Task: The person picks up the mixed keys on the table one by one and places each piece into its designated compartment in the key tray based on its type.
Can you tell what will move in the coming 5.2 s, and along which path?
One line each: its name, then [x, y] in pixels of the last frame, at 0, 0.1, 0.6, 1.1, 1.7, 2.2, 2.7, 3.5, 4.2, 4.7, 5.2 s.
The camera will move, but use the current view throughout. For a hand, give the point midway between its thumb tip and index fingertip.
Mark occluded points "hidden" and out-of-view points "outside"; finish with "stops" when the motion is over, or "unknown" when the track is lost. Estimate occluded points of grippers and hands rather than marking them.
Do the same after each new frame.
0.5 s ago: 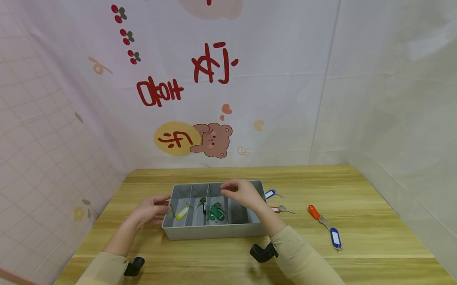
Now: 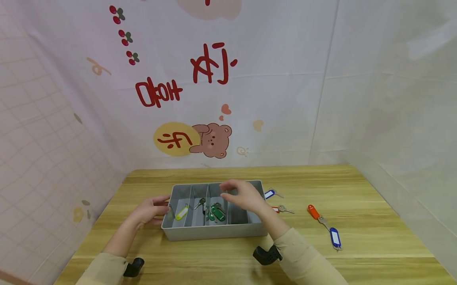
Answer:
right hand: [220, 192] [221, 193] [233, 194] [251, 194] [270, 196] [279, 200] [282, 202] [279, 206] [278, 209] stops

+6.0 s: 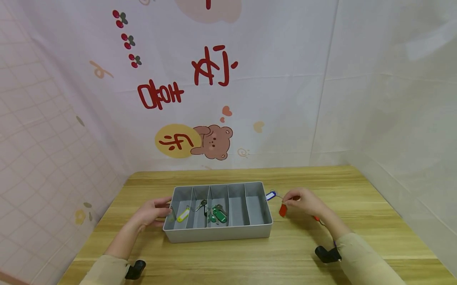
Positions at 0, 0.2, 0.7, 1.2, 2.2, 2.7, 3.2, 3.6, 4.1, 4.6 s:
key with red tag: [283, 208] [284, 206] [285, 199] [282, 196] [263, 192] [253, 195] [242, 193] [237, 194] [237, 200] [235, 203]
right hand: [285, 205] [287, 202] [289, 195] [286, 191] [266, 188] [255, 190] [243, 187] [238, 188] [236, 194] [237, 197]

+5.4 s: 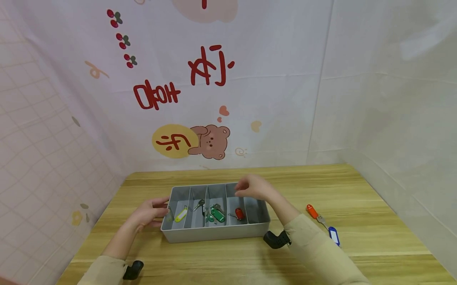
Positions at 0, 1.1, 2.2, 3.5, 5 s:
right hand: [236, 194] [260, 195] [294, 195] [323, 213] [320, 219]

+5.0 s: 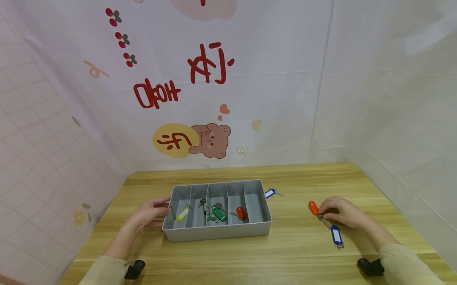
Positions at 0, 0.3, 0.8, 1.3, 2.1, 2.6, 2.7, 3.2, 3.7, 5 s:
key with red tag: [316, 211] [315, 210] [315, 211] [315, 211] [313, 211] [315, 212] [318, 214] [314, 211] [316, 204] [308, 189]
right hand: [322, 218] [322, 217] [322, 216] [322, 216] [320, 217] [319, 216] [321, 215] [322, 208] [323, 201] [312, 184]

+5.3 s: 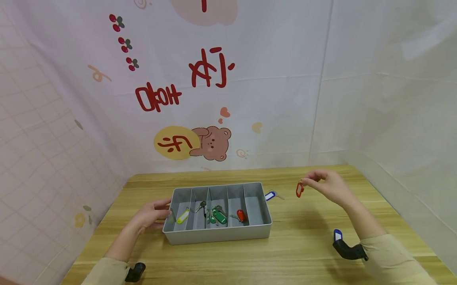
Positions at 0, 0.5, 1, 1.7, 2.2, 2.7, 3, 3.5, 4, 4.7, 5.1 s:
key with red tag: [300, 188] [285, 186] [266, 185] [247, 189] [242, 193] [240, 197] [240, 199] [236, 217] stops
right hand: [304, 184] [288, 179] [268, 178] [248, 183] [243, 187] [241, 192] [240, 195] [239, 198] [241, 194] [256, 191] [266, 188]

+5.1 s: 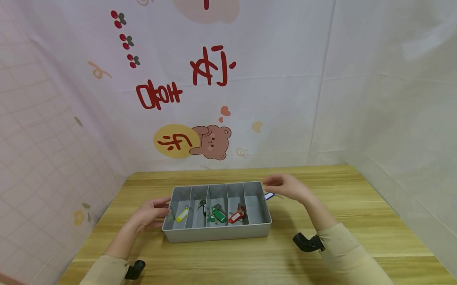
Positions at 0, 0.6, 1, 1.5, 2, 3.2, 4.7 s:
right hand: [266, 187] [289, 189] [302, 193] [320, 204] [332, 217] [336, 245] [337, 245]

